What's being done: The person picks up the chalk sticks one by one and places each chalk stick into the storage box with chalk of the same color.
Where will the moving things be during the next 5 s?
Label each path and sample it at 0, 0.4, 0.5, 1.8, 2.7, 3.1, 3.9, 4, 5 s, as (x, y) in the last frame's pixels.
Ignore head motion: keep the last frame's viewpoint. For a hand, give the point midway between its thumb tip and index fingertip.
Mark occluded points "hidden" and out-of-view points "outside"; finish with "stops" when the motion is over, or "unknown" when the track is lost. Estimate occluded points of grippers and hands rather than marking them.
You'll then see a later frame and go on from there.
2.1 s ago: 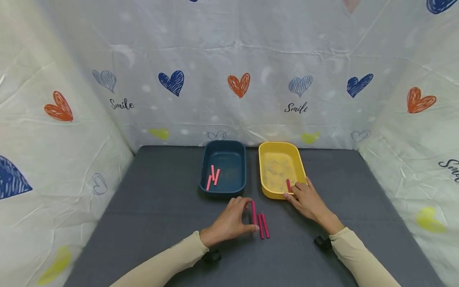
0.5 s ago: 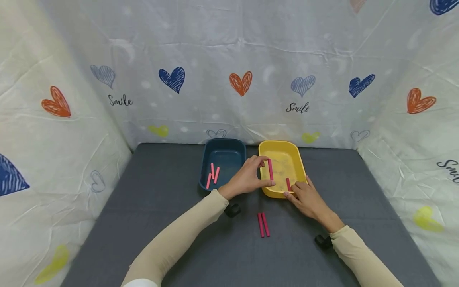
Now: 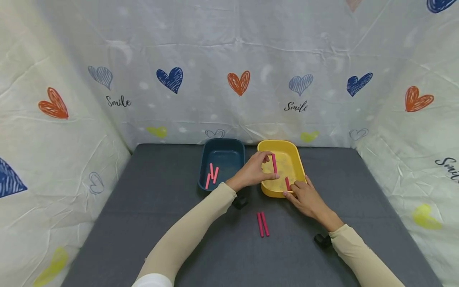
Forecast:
red chalk stick: (274, 163) (279, 161) (280, 161) (284, 157) (277, 168) (290, 168) stops
left hand: (261, 164) (265, 162) (266, 161) (271, 159) (270, 160) (271, 160) (267, 165) (267, 167) (253, 185)

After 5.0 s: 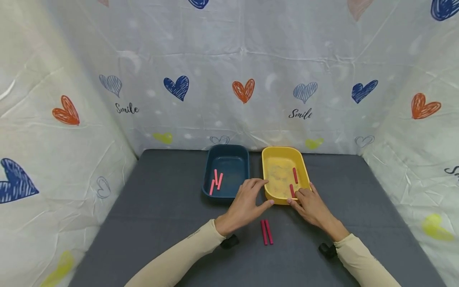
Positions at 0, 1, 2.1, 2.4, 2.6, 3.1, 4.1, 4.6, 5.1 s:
red chalk stick: (264, 232) (264, 232) (264, 232) (264, 232) (264, 232) (264, 230) (262, 226) (262, 218) (263, 206)
left hand: (257, 191) (252, 216) (253, 227) (253, 228) (253, 228) (252, 228) (249, 225) (250, 217) (250, 205)

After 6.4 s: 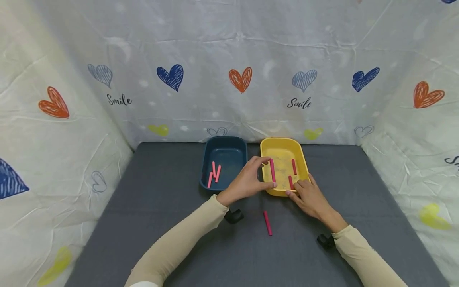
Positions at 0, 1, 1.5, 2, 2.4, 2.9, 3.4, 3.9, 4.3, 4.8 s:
red chalk stick: (273, 170) (282, 161) (285, 159) (285, 158) (286, 159) (288, 160) (286, 162) (282, 171) stops
left hand: (259, 171) (268, 160) (270, 159) (271, 157) (272, 159) stops

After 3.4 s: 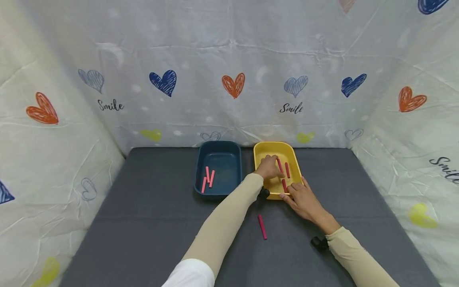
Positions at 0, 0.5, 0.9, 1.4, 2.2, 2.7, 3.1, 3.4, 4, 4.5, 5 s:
red chalk stick: (280, 166) (276, 175) stops
left hand: (266, 166) (267, 167) (267, 166) (265, 166) (262, 171) (257, 182) (255, 192) (252, 198) (249, 210) (251, 219) (248, 221)

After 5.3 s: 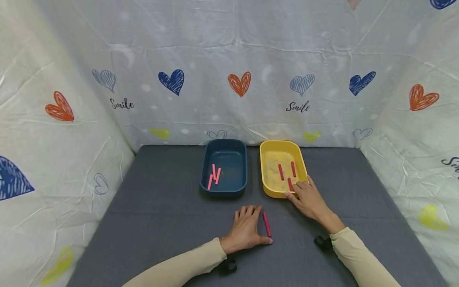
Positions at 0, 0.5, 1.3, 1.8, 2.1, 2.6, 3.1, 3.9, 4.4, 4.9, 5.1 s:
red chalk stick: (267, 225) (267, 224) (266, 224) (265, 219) (265, 215) (264, 203) (264, 191) (272, 172) (275, 169) (279, 166) (280, 165)
left hand: (253, 220) (254, 222) (254, 223) (253, 218) (251, 213) (251, 202) (251, 189) (258, 172) (261, 169) (266, 166) (267, 165)

